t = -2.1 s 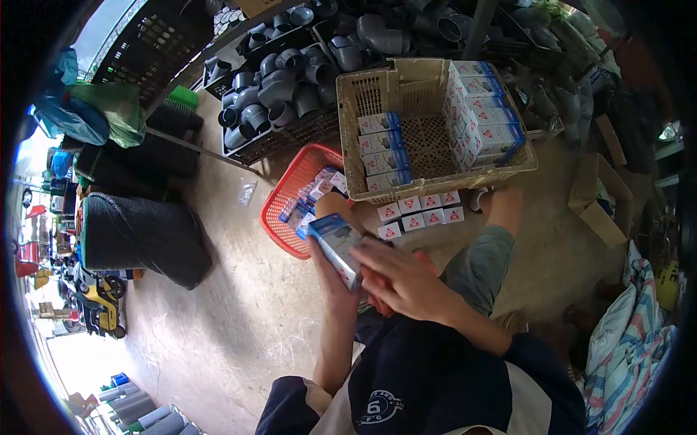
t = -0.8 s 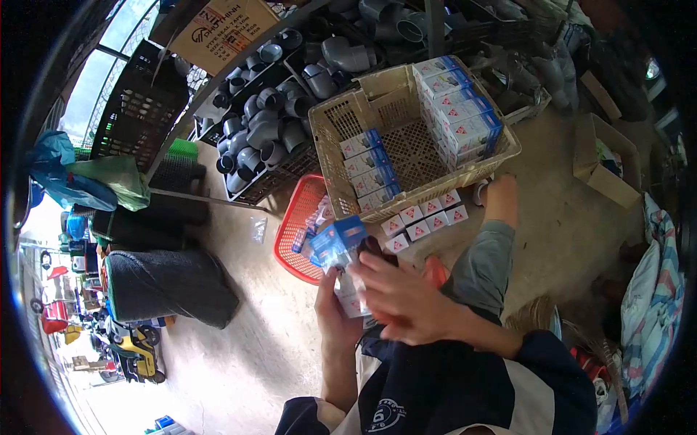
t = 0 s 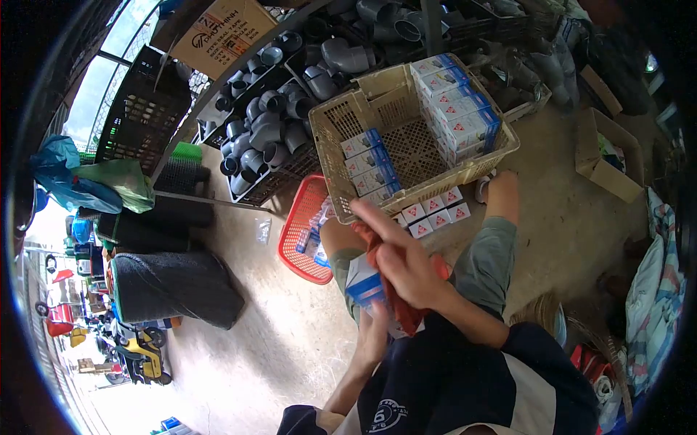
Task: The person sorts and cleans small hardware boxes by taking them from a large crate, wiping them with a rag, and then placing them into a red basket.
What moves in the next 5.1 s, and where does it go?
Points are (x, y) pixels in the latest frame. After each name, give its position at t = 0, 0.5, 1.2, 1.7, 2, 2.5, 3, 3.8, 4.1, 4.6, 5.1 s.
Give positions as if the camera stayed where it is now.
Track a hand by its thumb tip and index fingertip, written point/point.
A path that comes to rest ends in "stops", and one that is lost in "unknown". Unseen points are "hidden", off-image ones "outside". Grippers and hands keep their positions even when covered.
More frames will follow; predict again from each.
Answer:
blue and white PVC product box: (371, 289) (347, 268) (371, 309) (330, 278) (326, 277) (333, 273) (331, 276) (339, 275) (344, 275) stops
red-orange rag: (394, 288) (393, 334) (376, 320) (364, 314) (401, 299) (395, 312) (399, 304) (410, 301) stops
left hand: (366, 292)/(372, 267) (328, 284)/(352, 251) (344, 296)/(373, 277) (299, 285)/(325, 258) (292, 284)/(324, 255) (298, 285)/(327, 253) (293, 285)/(322, 254) (299, 282)/(331, 255) (305, 275)/(341, 253) stops
right hand: (370, 256)/(358, 208) (342, 315)/(312, 286) (330, 285)/(318, 253) (355, 321)/(334, 293) (384, 302)/(373, 279) (380, 310)/(372, 287) (384, 309)/(371, 295) (385, 300)/(380, 286) (387, 306)/(380, 296) (389, 304)/(379, 297) (388, 303)/(384, 292)

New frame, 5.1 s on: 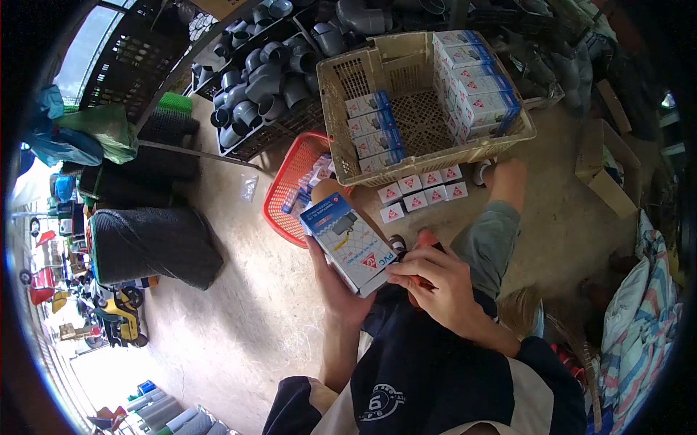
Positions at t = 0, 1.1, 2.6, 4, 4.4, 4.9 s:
blue and white PVC product box: (350, 244) (352, 245) (355, 249) (340, 247) (329, 246) (348, 235)
red-orange rag: (420, 285) (420, 285) (419, 283) (402, 285) (413, 293) (376, 285)
left hand: (304, 238)/(349, 216) (312, 241)/(356, 222) (315, 248)/(353, 222) (300, 262)/(329, 229) (296, 249)/(329, 222) (323, 254)/(360, 231)
right hand: (396, 279)/(395, 266) (394, 280)/(398, 263) (390, 296)/(391, 270) (371, 296)/(385, 263) (390, 297)/(395, 257) (357, 279)/(350, 249)

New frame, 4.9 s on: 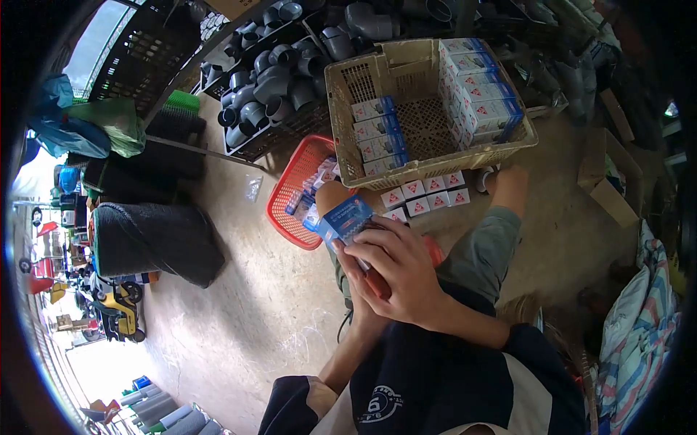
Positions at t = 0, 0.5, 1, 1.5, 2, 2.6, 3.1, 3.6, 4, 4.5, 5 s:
blue and white PVC product box: (351, 234) (368, 255) (392, 253) (384, 254) (391, 266) (393, 278) (406, 279) (398, 258) (391, 270) (379, 266) (294, 225)
red-orange rag: (377, 283) (412, 271) (438, 254) (443, 253) (437, 228) (440, 281) (442, 261) (460, 275) (439, 277) (422, 268) (453, 245)
left hand: (326, 252)/(362, 230) (341, 265)/(367, 236) (367, 261)/(382, 236) (372, 267)/(374, 240) (402, 285)/(389, 253) (429, 295)/(398, 250) (429, 279)/(407, 251) (415, 280)/(360, 234) (404, 276)/(360, 235) (392, 284)/(360, 248) (299, 228)/(289, 228)
right hand: (358, 277)/(353, 246) (399, 212)/(397, 200) (439, 196)/(418, 205) (435, 224)/(432, 208) (439, 229)/(445, 189) (415, 293)/(401, 236) (412, 271)/(420, 221) (438, 294)/(424, 243) (414, 292)/(402, 258) (399, 278)/(395, 252) (446, 230)/(445, 228)

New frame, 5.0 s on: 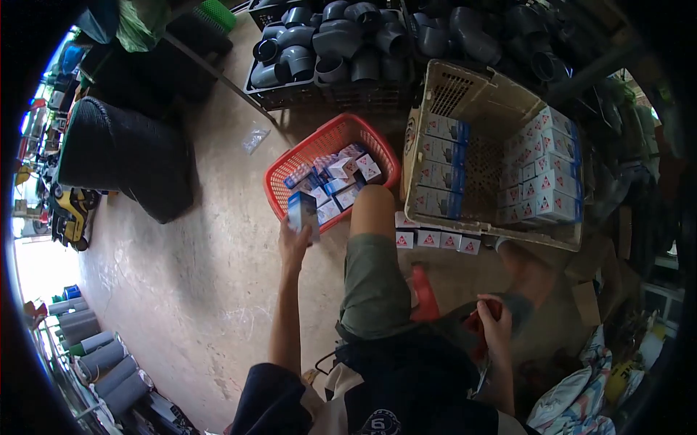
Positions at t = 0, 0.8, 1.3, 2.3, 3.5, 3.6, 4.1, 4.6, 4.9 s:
red-orange rag: (481, 320) (469, 293) (464, 279) (456, 258) (400, 358) (396, 359) (425, 368) (440, 363) (450, 343)
blue and white PVC product box: (446, 128) (446, 128) (446, 128) (489, 121) (386, 305) (378, 308) (383, 343) (397, 332) (409, 356)
left hand: (309, 224)/(294, 215) (330, 230)/(331, 226) (372, 247)/(355, 225) (496, 124)/(479, 106) (362, 299)/(404, 278) (358, 303)/(403, 285) (364, 320)/(379, 296) (391, 320)/(402, 290) (395, 328)/(403, 303)
right hand: (481, 303)/(479, 299) (459, 292)/(463, 286) (428, 282)/(428, 274) (437, 264)/(435, 260) (387, 366)/(385, 348) (382, 372)/(378, 355) (408, 360)/(409, 346) (419, 364)/(428, 340) (427, 348)/(432, 326)

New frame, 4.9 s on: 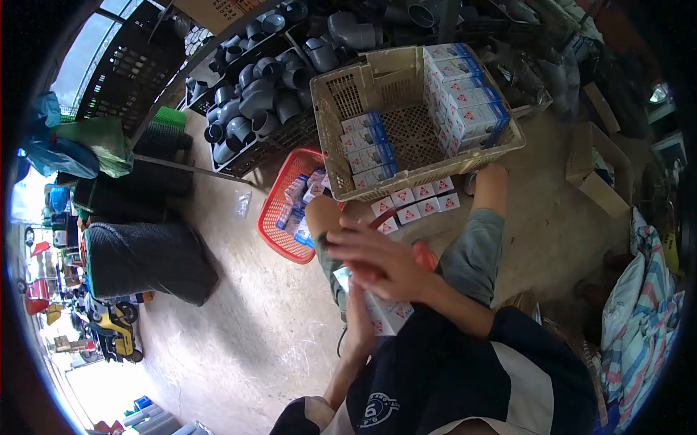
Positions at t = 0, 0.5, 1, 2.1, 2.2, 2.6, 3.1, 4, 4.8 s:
red-orange rag: (366, 268) (393, 283) (370, 302) (383, 277) (385, 287) (365, 295) (374, 291) (378, 266) (368, 270)
blue and white PVC product box: (374, 302) (350, 284) (340, 274) (336, 274) (328, 269) (337, 267) (368, 301) (350, 280) (344, 281)
left hand: (344, 280)/(358, 263) (321, 291)/(312, 255) (330, 267)/(331, 247) (312, 268)/(305, 244) (296, 265)/(304, 242) (325, 275)/(338, 253) (352, 286)/(352, 248) (319, 286)/(320, 242) (313, 268)/(325, 238)
right hand: (352, 279)/(331, 255) (372, 255)/(357, 242) (354, 293)/(349, 249) (367, 274)/(358, 240) (371, 277)/(361, 249) (350, 295)/(335, 255) (351, 263)/(334, 231) (363, 227)/(345, 210) (348, 270)/(344, 221)

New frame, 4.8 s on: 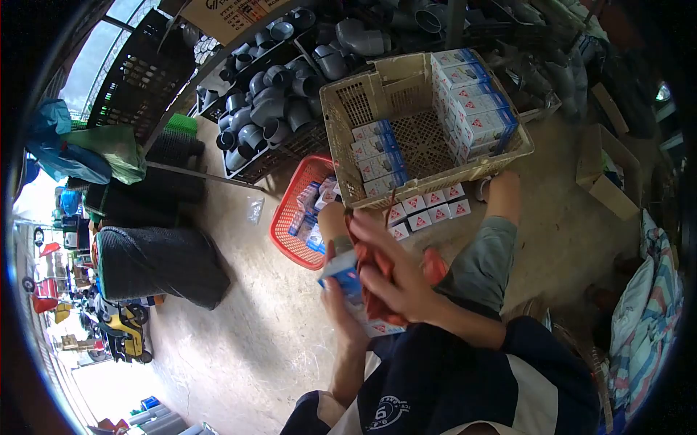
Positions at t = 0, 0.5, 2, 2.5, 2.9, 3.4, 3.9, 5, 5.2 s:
red-orange rag: (376, 278) (368, 311) (337, 288) (346, 277) (411, 255) (435, 260) (430, 261) (434, 250) (436, 243)
blue and white PVC product box: (353, 289) (328, 271) hidden (334, 292) (291, 269) (311, 205) (321, 193) hidden hidden
left hand: (323, 276)/(335, 247) (296, 264)/(333, 242) (367, 291)/(337, 269) (355, 296)/(336, 276) (288, 274)/(296, 268) (307, 202)/(314, 204) (316, 247)/(321, 244) (400, 145)/(381, 135) (394, 151)/(378, 139)
right hand: (357, 279)/(353, 232) (359, 311)/(336, 277) (328, 283)/(315, 265) (337, 263)/(326, 249) (416, 229)/(413, 230) (436, 239)/(435, 244) (429, 242)/(430, 243) (426, 239)/(424, 242) (429, 234)/(426, 239)

